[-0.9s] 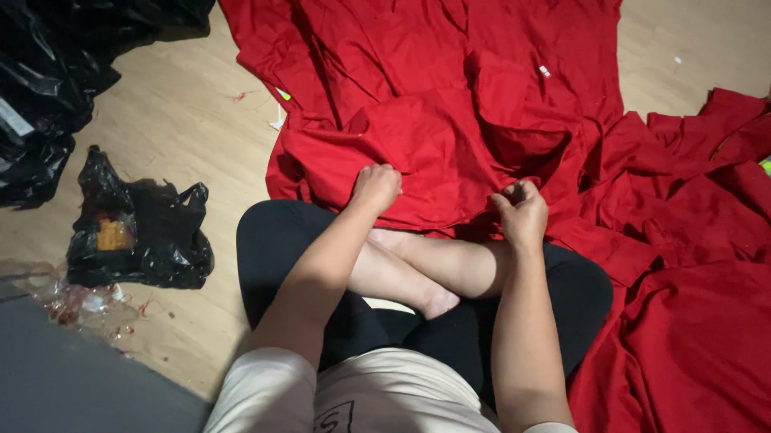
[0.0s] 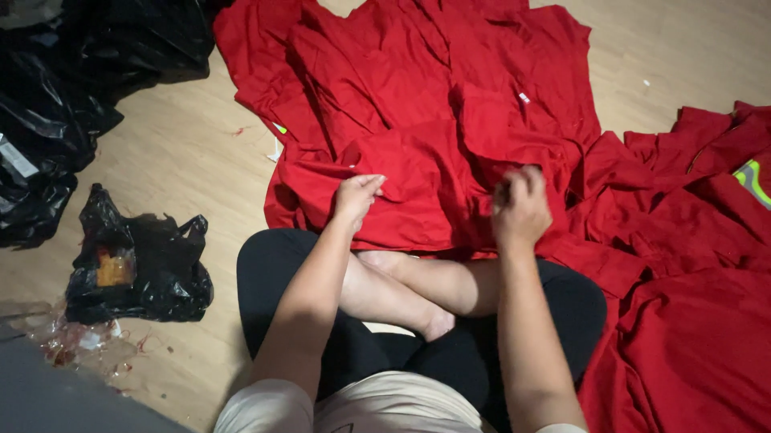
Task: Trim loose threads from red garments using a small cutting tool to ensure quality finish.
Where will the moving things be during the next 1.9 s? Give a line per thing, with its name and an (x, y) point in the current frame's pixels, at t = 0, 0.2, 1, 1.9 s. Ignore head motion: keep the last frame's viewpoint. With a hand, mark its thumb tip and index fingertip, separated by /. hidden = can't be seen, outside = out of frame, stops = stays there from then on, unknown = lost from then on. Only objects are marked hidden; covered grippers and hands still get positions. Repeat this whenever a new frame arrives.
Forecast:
small black thread snips: hidden hidden (425, 271) (434, 194)
left hand: (383, 178)/(382, 176) (385, 175)/(384, 175) (405, 194)/(397, 194) (401, 186)/(401, 171)
right hand: (503, 187)/(505, 178) (515, 176)/(517, 166) (419, 280)/(432, 275) (415, 191)/(421, 188)

